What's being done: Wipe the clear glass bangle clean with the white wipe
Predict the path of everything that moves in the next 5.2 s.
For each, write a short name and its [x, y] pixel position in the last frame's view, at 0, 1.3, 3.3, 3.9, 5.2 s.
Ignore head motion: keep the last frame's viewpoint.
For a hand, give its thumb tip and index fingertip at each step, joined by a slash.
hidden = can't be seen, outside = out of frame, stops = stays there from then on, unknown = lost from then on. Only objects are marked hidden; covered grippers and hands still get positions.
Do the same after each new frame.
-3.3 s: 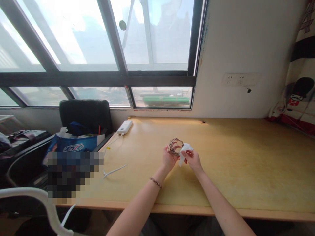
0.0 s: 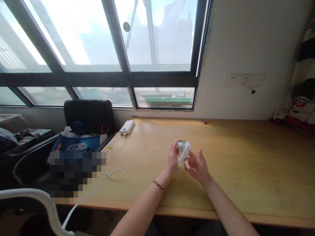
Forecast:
white wipe: [184, 153] [186, 152] [179, 154] [188, 167] [191, 168]
left hand: [182, 152]/[179, 143] [170, 144]/[181, 147] [173, 145]/[181, 149] [171, 144]/[179, 146] [176, 145]/[182, 153]
right hand: [200, 149]/[181, 151] [188, 153]/[186, 149] [181, 163]/[178, 158] [187, 155]/[187, 148] [189, 150]/[186, 151]

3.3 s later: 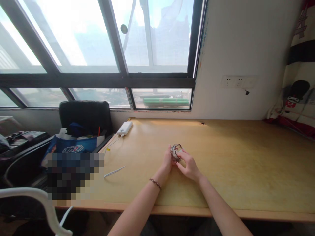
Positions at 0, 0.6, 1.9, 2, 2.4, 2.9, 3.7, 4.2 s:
clear glass bangle: [177, 152] [173, 148] [181, 151] [182, 151] [183, 148] [185, 148] [185, 156] [181, 145]
white wipe: [177, 154] [185, 167] [188, 168] [188, 167] [196, 155] [187, 156] [188, 154] [189, 154]
left hand: [171, 146]/[178, 149] [168, 144]/[177, 146] [174, 145]/[180, 153] [175, 145]/[180, 154] [181, 151]/[183, 150] [181, 150]/[184, 151] [185, 156]/[189, 156] [174, 146]/[181, 149]
right hand: [178, 163]/[175, 158] [184, 154]/[184, 148] [187, 150]/[184, 151] [187, 150]/[184, 151] [201, 147]/[196, 147] [190, 154]/[186, 152] [191, 150]/[190, 150] [192, 149]/[190, 149]

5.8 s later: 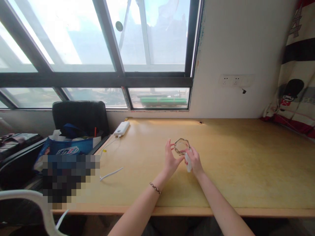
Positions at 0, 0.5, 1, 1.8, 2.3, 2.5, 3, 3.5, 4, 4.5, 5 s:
clear glass bangle: [182, 147] [183, 149] [180, 148] [221, 134] stops
white wipe: [188, 163] [190, 162] hidden hidden hidden hidden [186, 156] [185, 152] [185, 152] [186, 158] [186, 152]
left hand: [184, 157]/[174, 141] [186, 160]/[180, 144] [183, 156]/[176, 142] [186, 159]/[188, 162] [186, 160]/[188, 162] [186, 160]/[188, 163] [187, 154]/[188, 155] [178, 147]/[181, 148] [180, 149]/[178, 149] [183, 155]/[184, 155] [180, 150]/[180, 149]
right hand: [187, 149]/[184, 146] [190, 148]/[186, 145] [180, 155]/[178, 151] [219, 137]/[218, 136] [220, 138]/[219, 137] [221, 138]/[220, 137] [187, 150]/[185, 145] [194, 147]/[192, 149] [193, 148]/[192, 152] [193, 148]/[190, 150] [193, 151]/[191, 150]

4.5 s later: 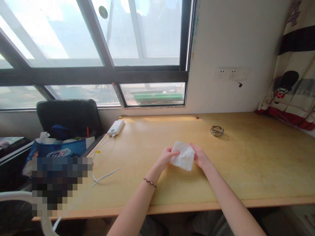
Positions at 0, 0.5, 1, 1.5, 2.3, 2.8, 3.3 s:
white wipe: [183, 155] [182, 149] [182, 150] [181, 149] [183, 147] [184, 153] [183, 149]
left hand: [179, 153]/[181, 152] [176, 148]/[177, 147] [172, 148]/[173, 148] [176, 147]/[173, 143] [179, 151]/[179, 153] [178, 150]/[181, 150] [175, 146]/[176, 147]
right hand: [190, 145]/[187, 147] [189, 148]/[188, 147] [192, 148]/[191, 150] [187, 147]/[190, 146] [188, 148]/[188, 141] [187, 148]/[185, 148] [190, 144]/[188, 144]

